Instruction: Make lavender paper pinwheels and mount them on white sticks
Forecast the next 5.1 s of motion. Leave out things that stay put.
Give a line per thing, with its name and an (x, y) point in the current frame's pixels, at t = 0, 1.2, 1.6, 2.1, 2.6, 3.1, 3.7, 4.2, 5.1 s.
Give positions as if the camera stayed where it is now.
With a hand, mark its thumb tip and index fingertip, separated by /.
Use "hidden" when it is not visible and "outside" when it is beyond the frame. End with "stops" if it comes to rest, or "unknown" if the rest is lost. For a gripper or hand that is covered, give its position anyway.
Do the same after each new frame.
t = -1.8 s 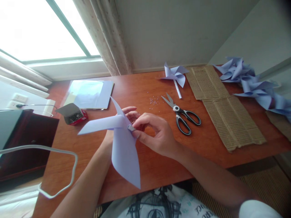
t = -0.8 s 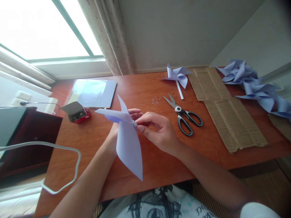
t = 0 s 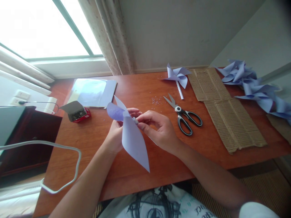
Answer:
lavender paper pinwheel on a white stick: (126, 119) (144, 109) (139, 110) (128, 116) (119, 111) (131, 98) (130, 105) (129, 106) (127, 99)
left hand: (137, 119)/(137, 111) (123, 111)/(131, 111) (132, 116)/(135, 112) (131, 118)/(134, 117) (119, 114)/(123, 113) (113, 118)/(114, 107) (129, 131)/(126, 107) (120, 131)/(119, 110) (121, 128)/(120, 104)
right hand: (137, 127)/(135, 123) (145, 115)/(144, 112) (141, 116)/(141, 112) (131, 130)/(133, 122) (130, 133)/(128, 128) (136, 122)/(135, 117) (135, 121)/(131, 117) (136, 119)/(133, 119) (136, 119)/(134, 116)

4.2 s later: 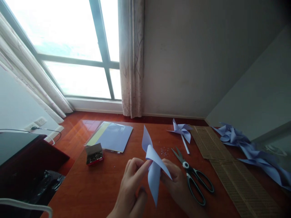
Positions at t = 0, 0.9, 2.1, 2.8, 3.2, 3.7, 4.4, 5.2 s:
lavender paper pinwheel on a white stick: (152, 159) (150, 151) (148, 151) (166, 139) (162, 136) (149, 145) (144, 147) (142, 148)
left hand: (142, 185)/(152, 165) (144, 181)/(148, 156) (136, 164)/(130, 150) (161, 185)/(160, 193) (155, 180)/(157, 184) (135, 172)/(142, 155) (137, 175)/(141, 151) (137, 181)/(146, 160)
right hand: (156, 173)/(152, 172) (155, 172)/(152, 168) (156, 174)/(153, 172) (162, 166)/(160, 163) (157, 172)/(155, 171) (151, 178)/(149, 179) (148, 186)/(148, 189) (150, 179)/(149, 183)

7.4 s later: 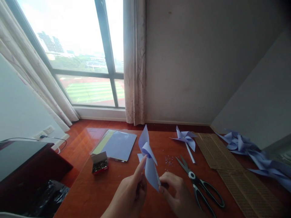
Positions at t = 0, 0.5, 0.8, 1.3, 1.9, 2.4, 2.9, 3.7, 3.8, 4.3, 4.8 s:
lavender paper pinwheel on a white stick: (148, 156) (150, 155) (148, 153) (158, 147) (156, 148) (152, 156) (151, 154) (141, 160) (140, 161) (151, 150) (147, 153)
left hand: (140, 187)/(144, 158) (140, 189)/(145, 159) (140, 187)/(147, 158) (126, 173)/(131, 173) (127, 172)/(130, 170) (125, 171)/(128, 171) (124, 170)/(127, 168) (139, 167)/(139, 156) (140, 168)/(139, 158) (133, 159)/(142, 160) (155, 174)/(155, 172)
right hand: (158, 187)/(158, 191) (161, 183)/(160, 187) (160, 183)/(160, 187) (161, 186)/(158, 189) (159, 188)/(158, 190) (155, 191)/(156, 194) (155, 190)/(155, 193) (156, 195)/(155, 197) (156, 197)/(154, 197) (158, 190)/(155, 186) (154, 195)/(150, 192)

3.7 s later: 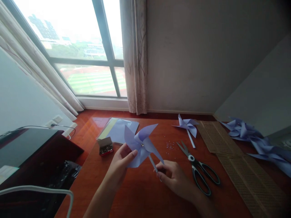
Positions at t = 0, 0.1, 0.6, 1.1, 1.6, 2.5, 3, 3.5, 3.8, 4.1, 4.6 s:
lavender paper pinwheel on a white stick: (142, 145) (141, 146) (152, 136) (148, 139) (157, 142) (170, 154) (168, 154) stops
left hand: (140, 150)/(140, 141) (141, 150)/(140, 143) (135, 143)/(144, 145) (156, 156)/(155, 155) (160, 161)/(158, 159) (166, 172)/(164, 175) (164, 171)/(161, 177) (163, 171)/(158, 179) (163, 171)/(158, 179) (164, 171)/(160, 178) (165, 172)/(163, 175)
right hand: (157, 173)/(156, 175) (157, 175)/(155, 175) (158, 170)/(156, 167) (154, 173)/(151, 171) (177, 148)/(170, 148) (173, 155)/(171, 152) (170, 154)/(170, 151) (171, 154)/(170, 153) (170, 154)/(170, 153) (170, 154)/(170, 153) (169, 153)/(169, 150)

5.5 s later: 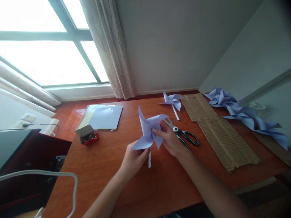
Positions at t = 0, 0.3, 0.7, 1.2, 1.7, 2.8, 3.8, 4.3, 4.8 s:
lavender paper pinwheel on a white stick: (151, 129) (141, 125) (146, 127) (196, 128) (194, 130) stops
scissors with black and white handles: (178, 131) (178, 131) (178, 131) (180, 133) (169, 135) (142, 144) (105, 160) (110, 168) (110, 168)
left hand: (151, 147)/(149, 149) (148, 141)/(146, 140) (155, 143)/(152, 144) (185, 155)/(188, 147) (180, 157)/(181, 142) (147, 155)/(148, 149) (105, 171)/(109, 157) (109, 179)/(116, 166) (109, 178)/(116, 165)
right hand: (152, 130)/(152, 128) (160, 125)/(158, 124) (159, 159)/(157, 159) (204, 159)/(203, 158) (206, 160)/(206, 159) (155, 158)/(148, 160) (148, 160)/(143, 155) (112, 151)/(113, 145) (117, 149)/(115, 143)

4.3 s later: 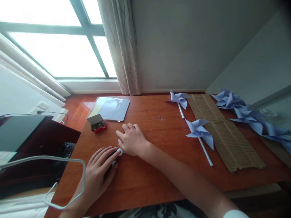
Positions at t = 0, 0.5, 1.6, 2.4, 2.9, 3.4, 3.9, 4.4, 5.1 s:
scissors with black and white handles: (116, 154) (116, 154) (116, 154) (116, 154) (117, 152) (116, 154) (113, 140) stops
left hand: (114, 163)/(121, 152) (114, 163)/(121, 152) (107, 146)/(103, 140) (165, 142)/(160, 128) (133, 148)/(133, 135) (117, 158)/(115, 148) (116, 145)/(113, 138) (159, 132)/(159, 137) (159, 131)/(162, 136)
right hand: (118, 140)/(119, 134) (123, 138)/(121, 133) (156, 132)/(153, 124) (163, 124)/(161, 125) (155, 128)/(157, 122) (159, 122)/(157, 114) (157, 131)/(154, 127) (159, 130)/(153, 131) (157, 129)/(153, 133)

